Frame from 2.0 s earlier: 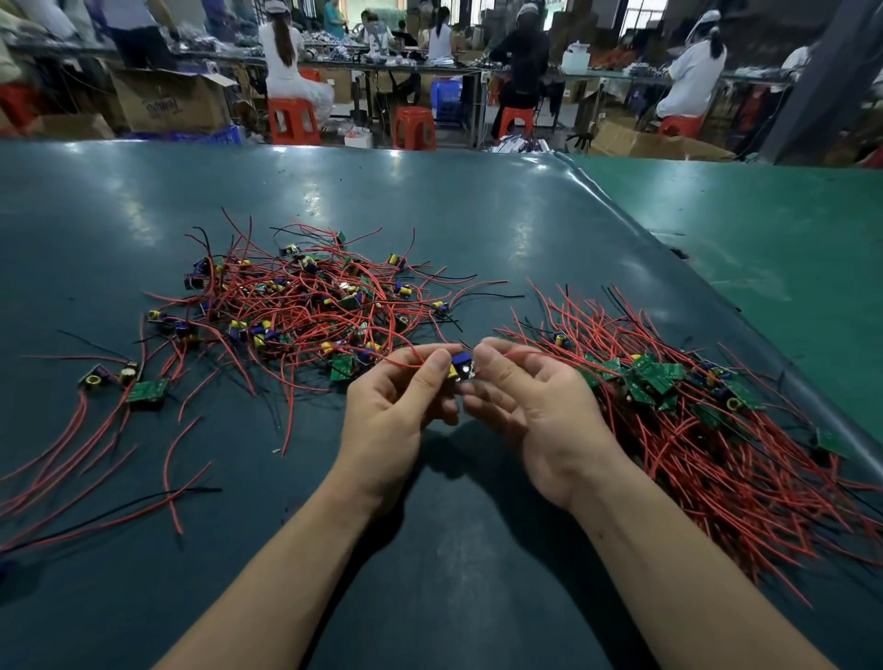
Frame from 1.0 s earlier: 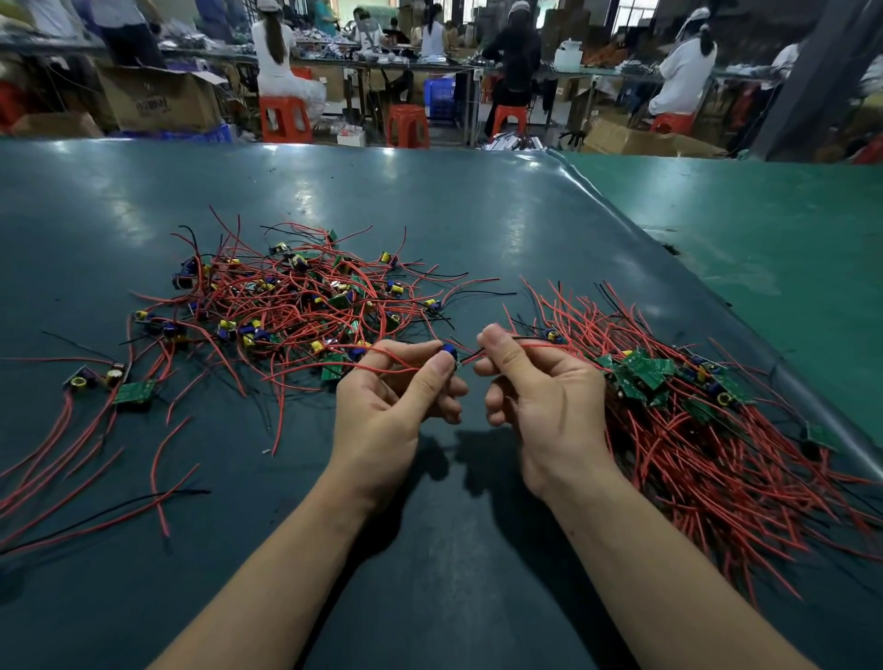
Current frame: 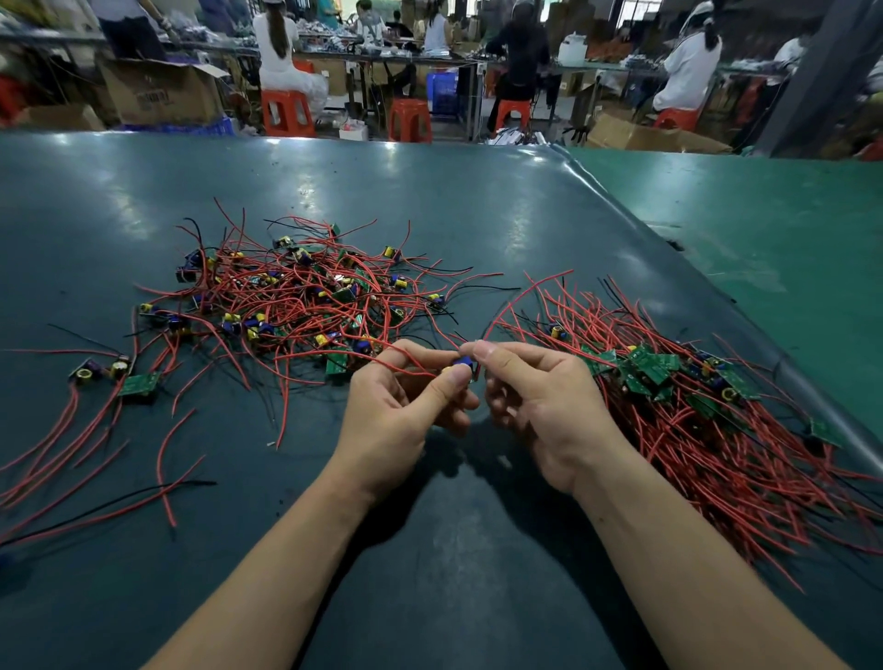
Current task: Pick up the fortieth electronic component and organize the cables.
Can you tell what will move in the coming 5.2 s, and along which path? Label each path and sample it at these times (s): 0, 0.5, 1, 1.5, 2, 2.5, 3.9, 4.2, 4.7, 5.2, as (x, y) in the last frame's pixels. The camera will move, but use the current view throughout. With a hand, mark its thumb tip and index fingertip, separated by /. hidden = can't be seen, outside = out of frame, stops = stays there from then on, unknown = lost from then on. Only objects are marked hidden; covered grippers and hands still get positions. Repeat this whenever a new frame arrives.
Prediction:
small circuit board with red and black wires: (465, 367) (456, 364) (455, 363) (457, 364) (455, 364) (449, 358) (468, 374) (473, 395) (475, 422) (457, 394)
left hand: (463, 372)/(456, 362) (462, 373)/(449, 368) (462, 371)/(448, 371) (462, 372)/(449, 372) (459, 372)/(448, 370) (455, 365)/(443, 363) (489, 375)/(487, 382) (497, 380)/(493, 400) (514, 404)/(490, 432) (485, 375)/(472, 398)
right hand: (472, 348)/(464, 355) (523, 329)/(511, 346) (546, 330)/(544, 312) (572, 318)/(563, 309) (583, 312)/(580, 304) (510, 316)/(496, 327) (478, 348)/(466, 359) (482, 352)/(468, 363) (559, 299)/(546, 333) (512, 320)/(484, 361)

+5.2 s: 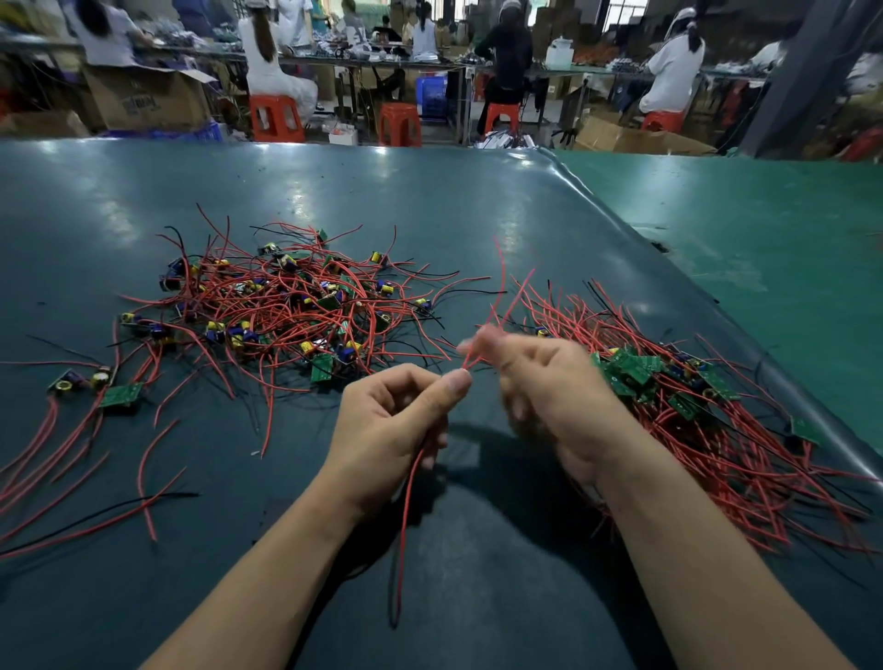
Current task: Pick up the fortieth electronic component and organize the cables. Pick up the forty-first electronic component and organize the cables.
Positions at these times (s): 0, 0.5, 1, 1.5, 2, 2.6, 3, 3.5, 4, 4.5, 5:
small circuit board with red and black wires: (439, 401) (445, 417) (430, 388) (522, 315) hidden hidden hidden hidden hidden hidden hidden
small circuit board with red and black wires: (349, 352) (349, 352) (349, 352) (350, 355) (350, 357) (312, 338) (443, 391) (439, 379) (428, 379) (411, 385) (423, 368)
left hand: (465, 382)/(455, 404) (478, 393)/(460, 423) (432, 365)/(437, 373) (344, 322)/(363, 337) (359, 370)/(335, 348) (312, 338)/(303, 316) (438, 397)/(448, 371) (428, 375)/(438, 376) (391, 356)/(388, 359) (398, 360)/(391, 366) (420, 369)/(413, 354)
right hand: (492, 326)/(467, 366) (538, 301)/(516, 322) (434, 379)/(446, 395) (514, 322)/(510, 328) (488, 363)/(468, 371) (453, 378)/(439, 396) (460, 363)/(440, 378) (444, 372)/(445, 372) (440, 366)/(443, 383) (411, 395)/(425, 416) (441, 366)/(422, 410)

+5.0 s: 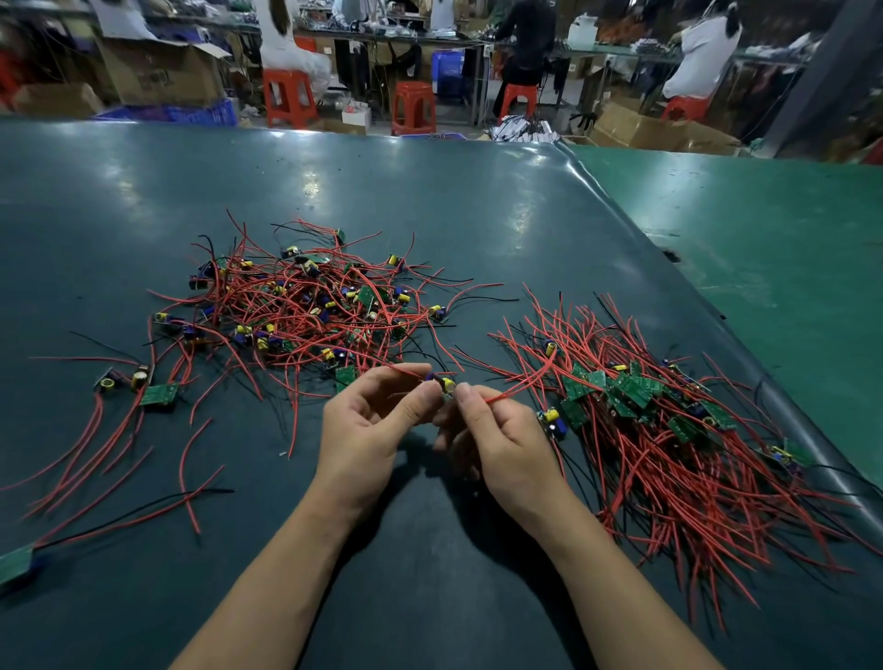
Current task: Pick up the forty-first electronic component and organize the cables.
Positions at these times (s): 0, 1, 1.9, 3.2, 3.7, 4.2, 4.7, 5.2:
small circuit board with red and black wires: (440, 384) (439, 389) (451, 393) (455, 396) (383, 355) (445, 453) (454, 459) (429, 472)
left hand: (438, 389)/(431, 372) (443, 406)/(423, 387) (448, 413)/(426, 393) (450, 416)/(434, 401) (378, 359)/(386, 342) (481, 411)/(473, 425) (472, 432)/(468, 455) (454, 452)/(450, 471)
right hand: (456, 384)/(438, 424) (511, 368)/(506, 364) (542, 362)/(535, 351) (558, 345)/(531, 353) (528, 358)/(509, 369) (465, 385)/(436, 405) (509, 360)/(495, 385) (537, 348)/(518, 365)

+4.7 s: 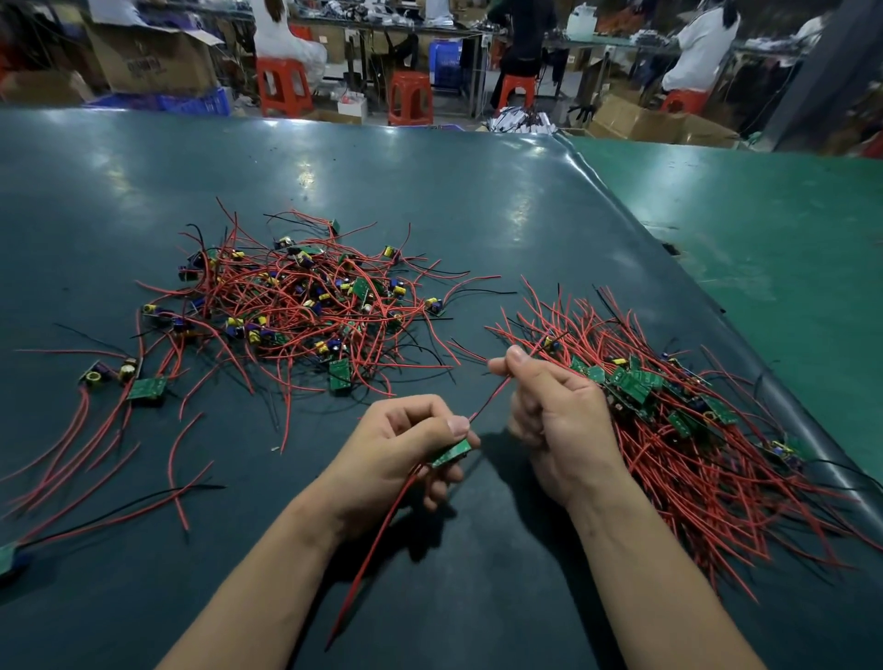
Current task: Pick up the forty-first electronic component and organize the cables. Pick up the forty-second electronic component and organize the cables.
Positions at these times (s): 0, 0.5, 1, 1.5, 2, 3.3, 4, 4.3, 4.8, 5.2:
small circuit board with red and black wires: (450, 453) (424, 466) (437, 405) (559, 330) (620, 367) stops
small circuit board with red and black wires: (339, 376) (339, 376) (339, 376) (340, 380) (341, 383) (456, 412) (438, 405) (427, 398) (438, 400) (442, 408)
left hand: (469, 425)/(464, 450) (450, 446)/(445, 465) (440, 388)/(457, 386) (319, 341)/(347, 346) (359, 371)/(350, 359) (431, 414)/(459, 377) (449, 408)/(453, 385) (408, 367)/(413, 375) (426, 385)/(415, 385) (439, 391)/(443, 396)
right hand: (507, 352)/(492, 378) (535, 340)/(516, 357) (458, 376)/(436, 412) (564, 324)/(545, 312) (541, 354)/(507, 361) (484, 371)/(470, 368) (465, 376)/(457, 368) (474, 376)/(476, 376) (466, 384)/(458, 392) (470, 381)/(469, 384)

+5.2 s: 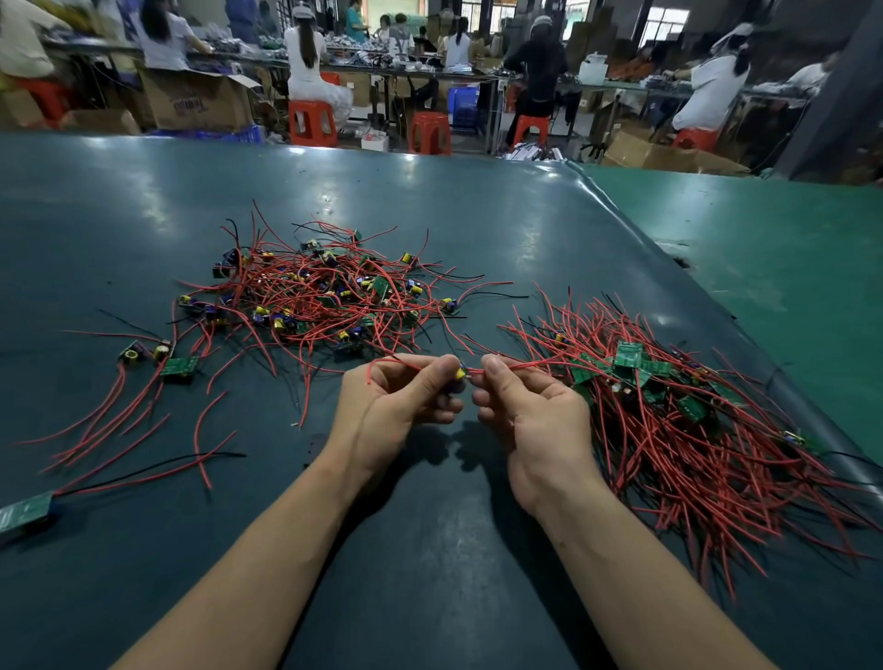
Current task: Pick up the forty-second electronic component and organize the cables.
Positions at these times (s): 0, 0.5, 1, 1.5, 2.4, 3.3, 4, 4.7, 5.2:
small circuit board with red and black wires: (455, 378) (427, 371) (452, 421) (440, 438) (435, 438) (434, 442) (418, 432) (417, 434) (418, 328)
left hand: (453, 364)/(457, 372) (437, 336)/(458, 355) (487, 390)/(482, 416) (483, 408)/(473, 435) (479, 407)/(471, 433) (475, 408)/(469, 435) (460, 398)/(454, 421) (459, 401)/(454, 425) (409, 338)/(410, 328)
right hand: (482, 361)/(481, 363) (471, 372)/(462, 356) (479, 364)/(461, 379) (503, 353)/(486, 357) (520, 344)/(513, 337) (519, 350)/(517, 341) (552, 338)/(543, 331) (537, 333)/(517, 341) (457, 366)/(440, 363)

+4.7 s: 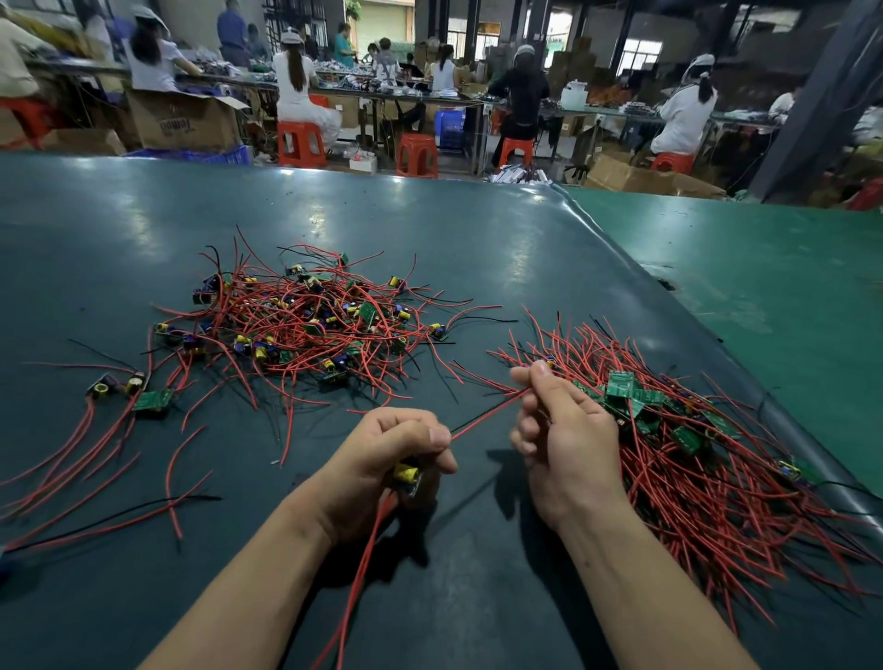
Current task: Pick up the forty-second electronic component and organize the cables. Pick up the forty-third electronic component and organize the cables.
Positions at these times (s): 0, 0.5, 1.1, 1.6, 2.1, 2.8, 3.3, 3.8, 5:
small circuit board with red and black wires: (406, 477) (406, 366) (468, 406) (381, 362) (445, 402) (625, 385) stops
small circuit board with red and black wires: (333, 378) (333, 378) (333, 378) (333, 378) (333, 378) (329, 384) (327, 387) (429, 436) (451, 395)
left hand: (450, 441)/(445, 467) (397, 374)/(398, 363) (463, 431)/(463, 413) (382, 387)/(373, 364) (439, 396)/(425, 399) (395, 385)/(391, 388) (343, 384)/(337, 386) (425, 410)/(442, 412) (439, 393)/(447, 377)
right hand: (529, 364)/(509, 373) (447, 403)/(430, 399) (486, 384)/(465, 396) (576, 370)/(558, 370) (421, 428)/(422, 416) (607, 365)/(556, 374) (547, 382)/(524, 390) (426, 438)/(425, 388) (468, 392)/(460, 379)

